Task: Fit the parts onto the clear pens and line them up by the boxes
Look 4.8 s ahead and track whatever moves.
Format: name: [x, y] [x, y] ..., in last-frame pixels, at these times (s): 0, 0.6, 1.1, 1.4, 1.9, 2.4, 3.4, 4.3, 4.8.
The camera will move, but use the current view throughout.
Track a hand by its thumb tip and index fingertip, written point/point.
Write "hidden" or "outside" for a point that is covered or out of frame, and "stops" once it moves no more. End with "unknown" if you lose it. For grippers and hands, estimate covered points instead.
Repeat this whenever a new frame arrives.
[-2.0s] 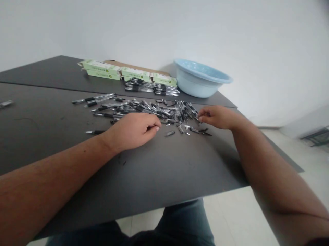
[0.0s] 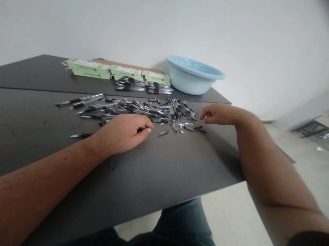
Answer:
black pen clip: hidden hidden hidden hidden [195, 126] [184, 117] [169, 124] [165, 124] [164, 124]
left hand: [148, 129]/[151, 130] [147, 129]/[150, 130] [148, 129]/[151, 130] [148, 130]/[151, 131] [148, 130]/[150, 131] [152, 130]/[156, 127] [153, 132]/[156, 132] stops
right hand: [206, 122]/[201, 121] [204, 128]/[202, 129] [205, 126]/[200, 124] [201, 127]/[198, 126] [197, 128]/[196, 128] [181, 118]/[184, 118] [170, 132]/[158, 124] [164, 126]/[163, 121] [165, 125]/[163, 125]

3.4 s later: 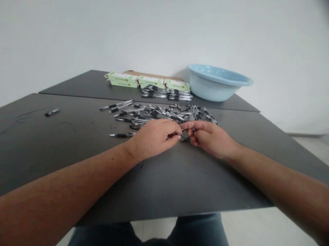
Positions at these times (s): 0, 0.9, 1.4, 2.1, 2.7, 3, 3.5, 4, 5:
black pen clip: [191, 130] [188, 129] [187, 129] [182, 137] [183, 140] [184, 137] [185, 138] [188, 132] [184, 134]
left hand: [177, 136]/[179, 136] [175, 136]/[177, 136] [176, 135]/[178, 135] [176, 134]/[180, 134] [176, 135]/[181, 134] [176, 136]/[186, 133] [183, 140]/[187, 139] [176, 132]/[175, 132] [180, 136]/[178, 135]
right hand: [192, 138]/[180, 129] [188, 131]/[186, 126] [189, 130]/[185, 130] [185, 143]/[182, 143] [183, 143]/[180, 143] [183, 143]/[181, 142] [184, 142]/[181, 145] [187, 137]/[190, 130] [189, 138]/[186, 137]

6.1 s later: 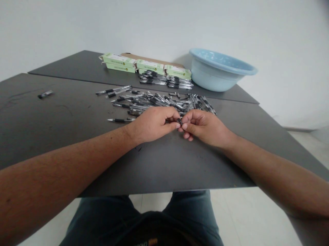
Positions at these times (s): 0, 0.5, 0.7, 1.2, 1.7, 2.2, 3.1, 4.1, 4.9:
left hand: [177, 125]/[178, 125] [177, 126]/[178, 126] [178, 125]/[179, 126] [179, 124]/[182, 117] [181, 122]/[181, 119] [180, 119]/[178, 117] [179, 122]/[183, 118] [177, 122]/[183, 121] [174, 121]/[179, 118]
right hand: [179, 127]/[183, 125] [179, 128]/[183, 127] [180, 127]/[183, 126] [180, 124]/[184, 124] [179, 125]/[184, 126] [179, 124]/[182, 130] [186, 121]/[183, 119] [187, 123]/[181, 121] [187, 125]/[184, 117]

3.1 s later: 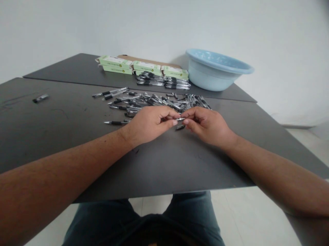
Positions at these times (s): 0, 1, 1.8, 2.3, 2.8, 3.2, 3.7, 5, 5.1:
clear pen cap: [179, 120] [179, 122] [178, 120] [180, 121] [180, 123] [179, 123] [177, 125] [171, 117] [171, 117]
black pen clip: [182, 120] [182, 121] [182, 121] [184, 121] [184, 123] [182, 123] [180, 126] [182, 129] [180, 138]
left hand: [176, 123]/[181, 118] [175, 123]/[181, 122] [172, 122]/[176, 118] [174, 124]/[178, 121] [176, 127]/[177, 124] [174, 126]/[179, 124] [174, 127]/[176, 126] [169, 119]/[172, 116] [169, 119]/[172, 116]
right hand: [184, 122]/[181, 119] [185, 124]/[179, 121] [185, 125]/[182, 118] [186, 126]/[183, 120] [186, 127]/[182, 120] [185, 126]/[182, 122] [182, 129]/[178, 125] [186, 133]/[182, 134] [184, 135]/[181, 138]

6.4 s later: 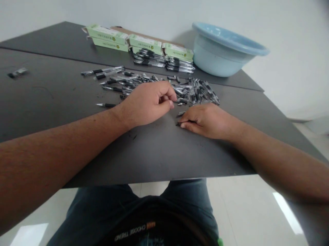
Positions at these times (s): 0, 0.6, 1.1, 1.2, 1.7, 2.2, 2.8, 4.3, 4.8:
clear pen cap: [174, 103] [180, 110] [180, 111] [181, 111] [181, 113] [181, 113] [183, 107] [178, 95] [174, 89]
black pen clip: [178, 124] [183, 109] [184, 111] [184, 112] [184, 114] [184, 113] [186, 105] [189, 114] [190, 106]
left hand: [171, 103]/[173, 103] [176, 112]/[179, 110] [178, 113]/[179, 114] [179, 114]/[180, 114] [180, 115]/[180, 115] [179, 114]/[179, 114] [182, 110]/[181, 109] [180, 94]/[179, 95] [173, 90]/[177, 85]
right hand: [184, 124]/[180, 125] [184, 111]/[182, 112] [184, 115]/[186, 114] [184, 115]/[186, 114] [184, 115]/[187, 115] [182, 116]/[186, 113] [178, 112]/[179, 115] [193, 106]/[193, 109] [193, 104]/[194, 107]

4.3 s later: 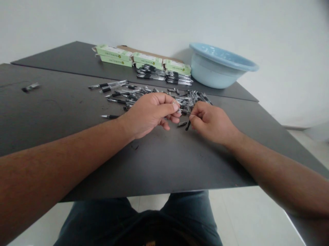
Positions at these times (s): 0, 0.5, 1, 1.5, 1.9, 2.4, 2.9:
clear pen cap: [178, 109] [174, 104] [170, 101] [172, 104] [175, 108] [180, 115] [183, 116]
black pen clip: [188, 125] [189, 117] [187, 116] [185, 114] [185, 113] [185, 117] [187, 117]
left hand: [179, 108]/[178, 109] [173, 105]/[177, 100] [169, 103]/[175, 98] [172, 106]/[173, 100] [175, 110]/[176, 104] [182, 119]/[182, 113] [183, 122]/[181, 116]
right hand: [192, 118]/[192, 121] [191, 115]/[193, 118] [190, 115]/[191, 116] [189, 116]/[189, 116] [190, 117]/[189, 115] [188, 121]/[186, 117] [190, 120]/[189, 117]

